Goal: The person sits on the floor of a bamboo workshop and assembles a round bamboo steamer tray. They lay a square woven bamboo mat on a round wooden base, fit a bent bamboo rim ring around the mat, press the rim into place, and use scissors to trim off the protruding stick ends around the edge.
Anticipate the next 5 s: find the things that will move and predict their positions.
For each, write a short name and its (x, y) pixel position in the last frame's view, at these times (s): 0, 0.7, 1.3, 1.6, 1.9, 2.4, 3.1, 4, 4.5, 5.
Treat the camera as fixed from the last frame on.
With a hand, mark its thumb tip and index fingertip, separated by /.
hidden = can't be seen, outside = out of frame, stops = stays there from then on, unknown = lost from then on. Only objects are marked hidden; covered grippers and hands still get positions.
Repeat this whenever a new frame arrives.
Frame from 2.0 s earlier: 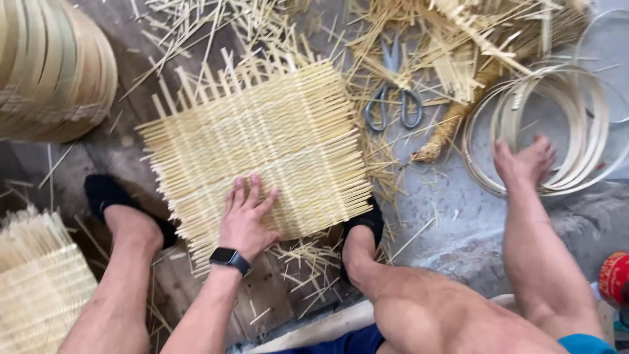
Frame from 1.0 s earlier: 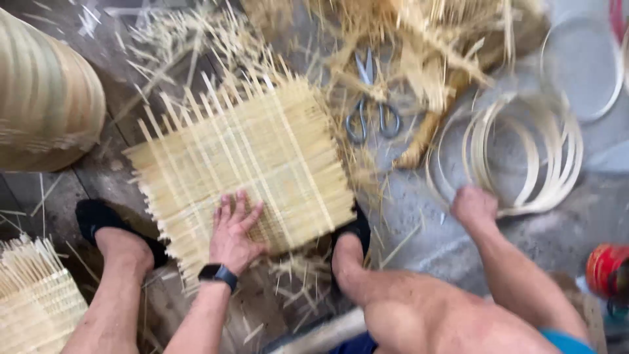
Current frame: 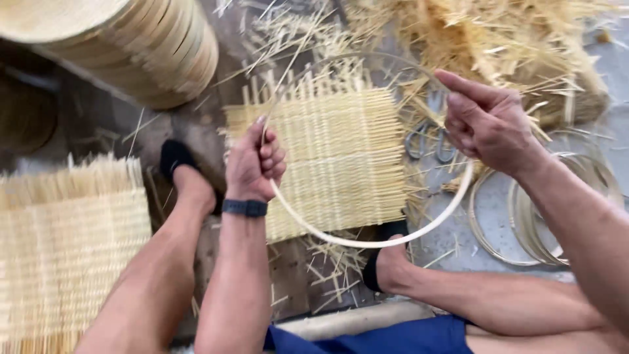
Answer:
woven bamboo mat: (319, 159) (319, 159) (319, 159) (319, 159) (319, 159) (319, 159) (319, 159) (308, 153) (311, 163) (319, 175)
bamboo rim ring: (366, 149) (336, 129) (331, 134) (314, 156) (312, 168) (313, 165) (319, 164) (314, 168) (315, 175) (322, 185)
left hand: (256, 117)/(269, 135) (240, 125)/(250, 142) (243, 161)/(262, 170) (245, 168)/(245, 165) (253, 184)/(243, 174) (255, 177)/(252, 175) (264, 177)/(261, 176) (293, 123)/(294, 123) (295, 128)/(302, 126) (309, 131)/(300, 139)
right hand: (454, 103)/(436, 77) (426, 121)/(416, 102) (434, 131)/(411, 141) (380, 146)/(379, 137) (373, 159)/(373, 152) (371, 157)/(374, 154) (377, 157)/(382, 154) (301, 241)/(295, 202) (313, 184)/(305, 165) (334, 125)/(335, 127)

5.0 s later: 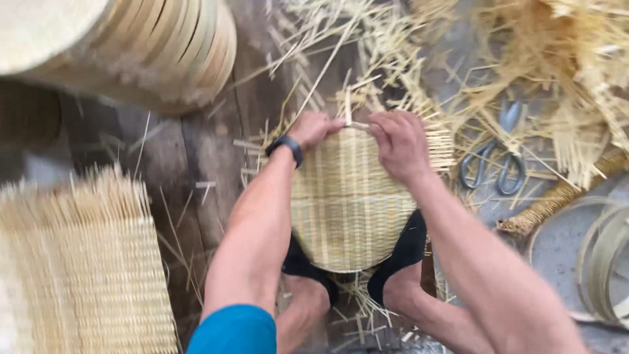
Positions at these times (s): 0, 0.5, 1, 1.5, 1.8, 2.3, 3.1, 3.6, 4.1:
woven bamboo mat: (352, 197) (342, 190) (339, 192) (337, 190) (336, 185) (336, 174) (339, 142) (363, 205) (369, 200)
bamboo rim ring: (352, 199) (340, 192) (337, 194) (336, 192) (334, 185) (335, 172) (336, 156) (360, 204) (365, 198)
left hand: (341, 124)/(329, 131) (338, 116)/(327, 129) (297, 119)/(287, 143) (280, 134)/(272, 157) (276, 137)/(271, 144) (268, 172)/(259, 157) (208, 168)/(223, 154) (295, 181)/(269, 164) (351, 215)/(309, 183)
right hand: (377, 128)/(377, 129) (387, 122)/(384, 141) (387, 123)/(383, 142) (389, 120)/(385, 147) (405, 124)/(409, 130) outside (449, 152)/(445, 153) (459, 180)/(458, 167) (375, 199)/(369, 157)

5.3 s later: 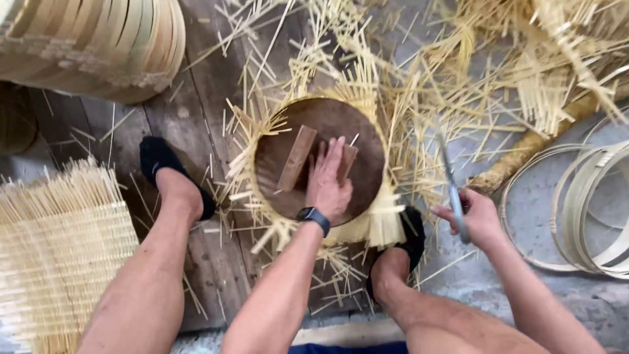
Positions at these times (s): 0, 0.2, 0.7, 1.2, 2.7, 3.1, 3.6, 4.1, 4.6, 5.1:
woven bamboo mat: (318, 165) (325, 171) (326, 175) (325, 174) (307, 176) (312, 173) (316, 171) (316, 169) (326, 171) (321, 170)
bamboo rim ring: (318, 161) (325, 169) (326, 173) (325, 173) (310, 176) (316, 172) (319, 175) stops
round wooden base: (318, 161) (325, 169) (326, 173) (325, 173) (310, 176) (316, 172) (319, 175) stops
metal scissors: (453, 192) (421, 172) (396, 140) (393, 135) (373, 128) (378, 126) (386, 130) (398, 127) (393, 127) (379, 121)
left hand: (348, 184)/(342, 139) (353, 186)/(343, 142) (355, 191)/(344, 144) (341, 198)/(346, 151) (331, 147)/(274, 162) (350, 167)/(295, 145) (349, 198)/(329, 144) (340, 193)/(323, 143) (332, 205)/(353, 159) (319, 211)/(356, 180)
right hand: (438, 209)/(449, 203) (415, 189)/(437, 172) (405, 151)/(428, 138) (416, 141)/(427, 133) (381, 141)/(407, 124) (391, 138)/(408, 123) (411, 135)/(424, 135) (402, 140)/(427, 137) (409, 127)/(423, 124) (399, 127)/(415, 117)

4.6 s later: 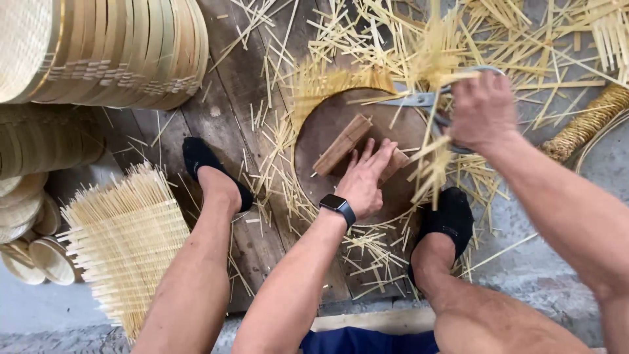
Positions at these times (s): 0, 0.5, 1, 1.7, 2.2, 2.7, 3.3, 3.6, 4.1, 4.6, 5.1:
woven bamboo mat: (362, 154) (357, 154) (358, 153) (360, 152) (364, 155) (366, 155) (359, 168) (339, 165) (338, 160) (345, 168) (347, 163)
bamboo rim ring: (362, 156) (357, 155) (358, 153) (360, 152) (364, 155) (366, 155) (359, 168) (339, 165) (338, 160) (345, 168) (347, 163)
round wooden base: (362, 156) (357, 155) (358, 153) (360, 152) (364, 155) (366, 155) (359, 168) (339, 165) (338, 160) (345, 168) (347, 163)
metal scissors: (434, 100) (417, 96) (422, 94) (418, 94) (416, 92) (438, 94) (523, 31) (542, 5) outside (485, 74) (485, 74)
left hand: (370, 190)/(390, 140) (357, 196)/(394, 162) (388, 185)/(387, 178) (373, 201)/(370, 198) (363, 206)/(363, 205) (351, 198)/(361, 191) (341, 210)/(357, 204) (351, 204)/(362, 185) (337, 127)/(330, 106) (379, 102)/(368, 102) (383, 91)/(376, 91)
right hand: (457, 98)/(474, 92) (444, 99)/(464, 85) (459, 94)/(474, 88) (451, 104)/(472, 83) (453, 105)/(479, 92) (475, 98)/(488, 94) (490, 63)/(513, 61) (533, 199)/(538, 193) (553, 15)/(596, 15) (424, 151)/(431, 142) (425, 144)/(432, 144)

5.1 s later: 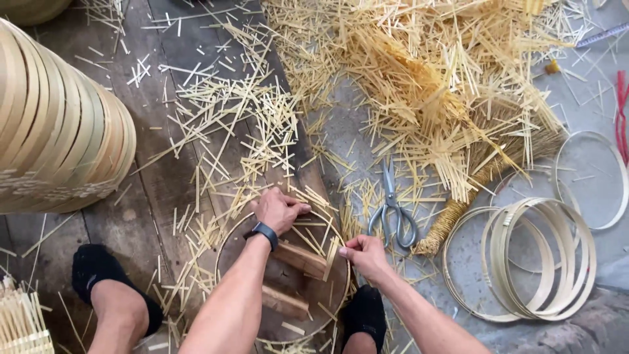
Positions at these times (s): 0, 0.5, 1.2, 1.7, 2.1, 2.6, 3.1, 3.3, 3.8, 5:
woven bamboo mat: (282, 273) (289, 262) (291, 269) (292, 249) (298, 248) (267, 252) (308, 215) (297, 230) (206, 202) (203, 161)
bamboo rim ring: (282, 273) (289, 262) (291, 269) (292, 249) (298, 248) (267, 252) (308, 215) (301, 233) (206, 202) (202, 162)
round wooden base: (282, 273) (289, 262) (291, 270) (292, 249) (298, 249) (270, 253) (321, 230) (334, 229) (323, 238) (279, 234)
left hand: (308, 204)/(300, 203) (246, 219)/(239, 216) (232, 283)/(234, 292) (249, 289)/(253, 291) (283, 296)/(279, 288) (243, 287)/(238, 282) (290, 268)/(276, 223) (260, 258)/(255, 216) (84, 230)/(119, 217) (158, 252)/(168, 228)
right hand: (341, 249)/(345, 248) (349, 255)/(357, 253) (348, 264)/(355, 267) (344, 260)/(342, 254) (350, 265)/(347, 264) (323, 256)/(335, 221) (300, 255)/(303, 234) (335, 260)/(329, 241) (347, 279)/(342, 259) (341, 299)/(338, 291)

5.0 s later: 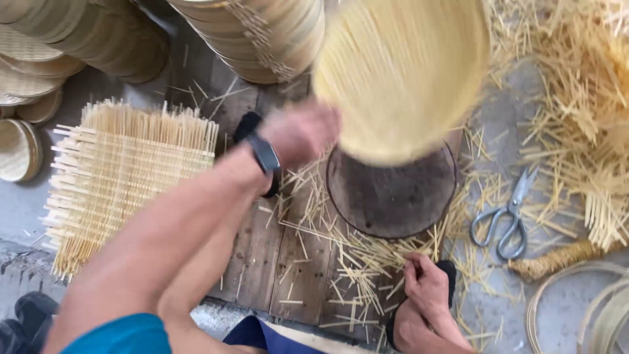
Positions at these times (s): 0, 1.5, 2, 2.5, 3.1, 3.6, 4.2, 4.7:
woven bamboo mat: (401, 74) outside outside outside hidden hidden hidden hidden
bamboo rim ring: (401, 74) outside outside outside hidden hidden hidden hidden
woven bamboo mat: (128, 177) (128, 177) hidden hidden (378, 189) (380, 191) (380, 180) (380, 180)
right hand: (408, 262)/(409, 255) (415, 265)/(415, 258) (414, 257)/(413, 250) (475, 240)/(441, 233) (438, 218)/(441, 212) (440, 215)/(442, 206) (562, 279)/(587, 280) outside

